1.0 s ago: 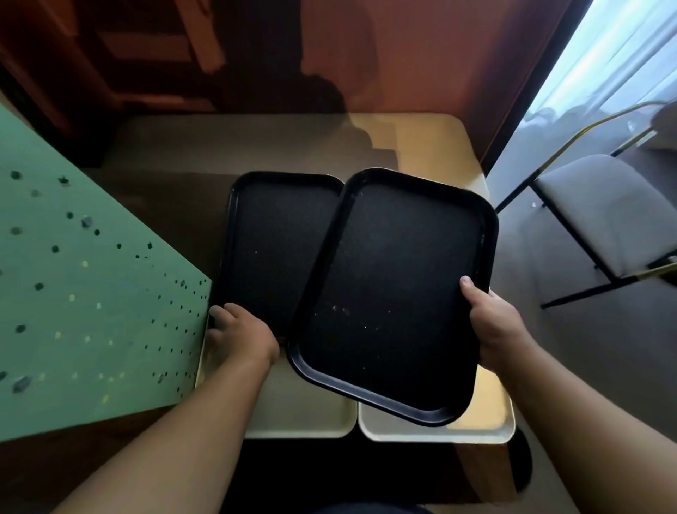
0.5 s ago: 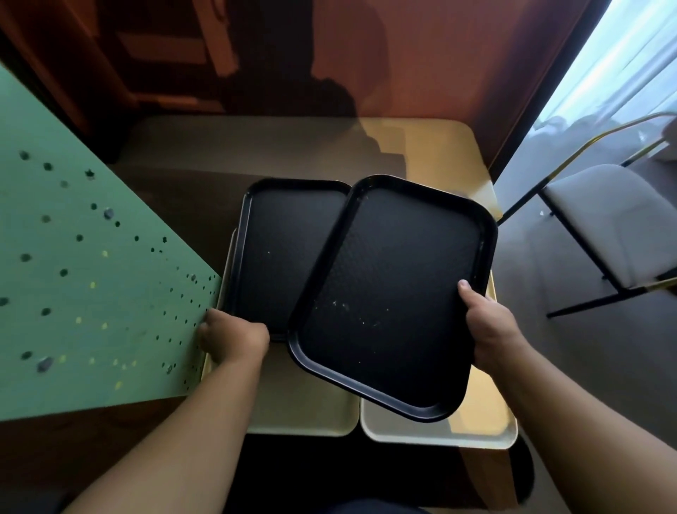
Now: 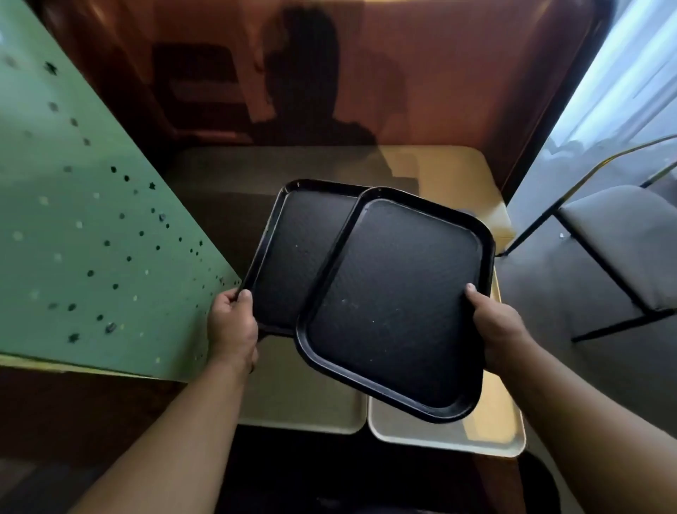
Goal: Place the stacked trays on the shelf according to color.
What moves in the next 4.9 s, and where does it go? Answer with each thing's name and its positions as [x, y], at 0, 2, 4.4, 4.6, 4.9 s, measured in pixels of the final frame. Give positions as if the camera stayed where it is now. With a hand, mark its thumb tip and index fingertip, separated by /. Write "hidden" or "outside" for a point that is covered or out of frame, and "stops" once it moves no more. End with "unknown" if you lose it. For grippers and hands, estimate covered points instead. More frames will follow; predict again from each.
black tray stack with crumbs: [397, 301] [515, 148] hidden hidden hidden

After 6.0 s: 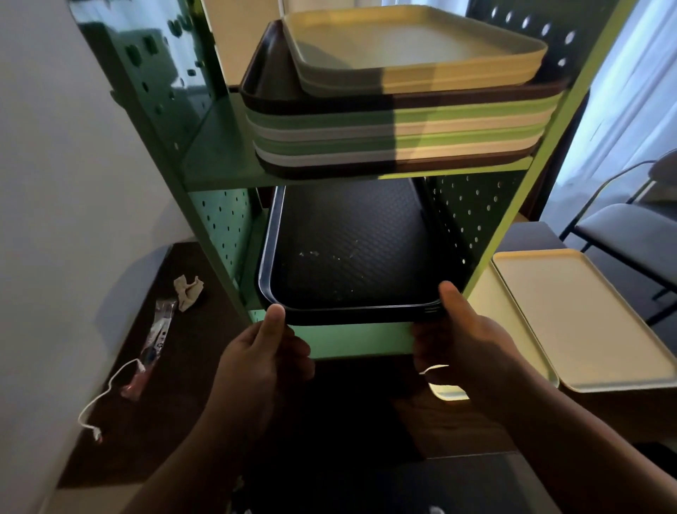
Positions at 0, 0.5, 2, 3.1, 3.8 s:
black tray stack with crumbs: [354, 244] [359, 242] [405, 286] stops
cream tray: [580, 316] [580, 316] [598, 307] [487, 309] [491, 315]
left hand: [277, 310]/[299, 337] [292, 301]/[305, 318] [567, 368]/[546, 365] [464, 379]/[450, 365] [466, 386]/[437, 371]
right hand: [442, 284]/[412, 336] [451, 274]/[434, 328] [656, 317]/[650, 320] [540, 323]/[529, 324] [544, 338]/[544, 345]

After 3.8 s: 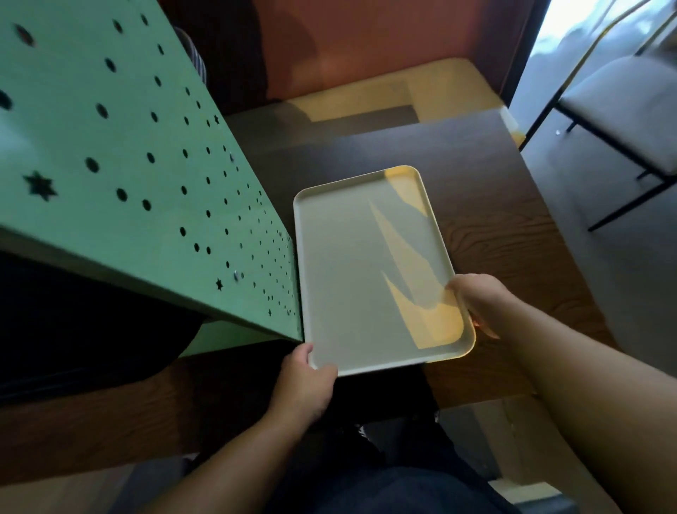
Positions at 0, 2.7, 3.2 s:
cream tray: [379, 270] outside [68, 397]
pale greenish cream tray: hidden [49, 493] [158, 396]
left hand: [332, 366]/[314, 341] outside [89, 407]/[71, 413]
right hand: [447, 287]/[446, 295] [188, 393]/[253, 332] [254, 360]/[259, 350]

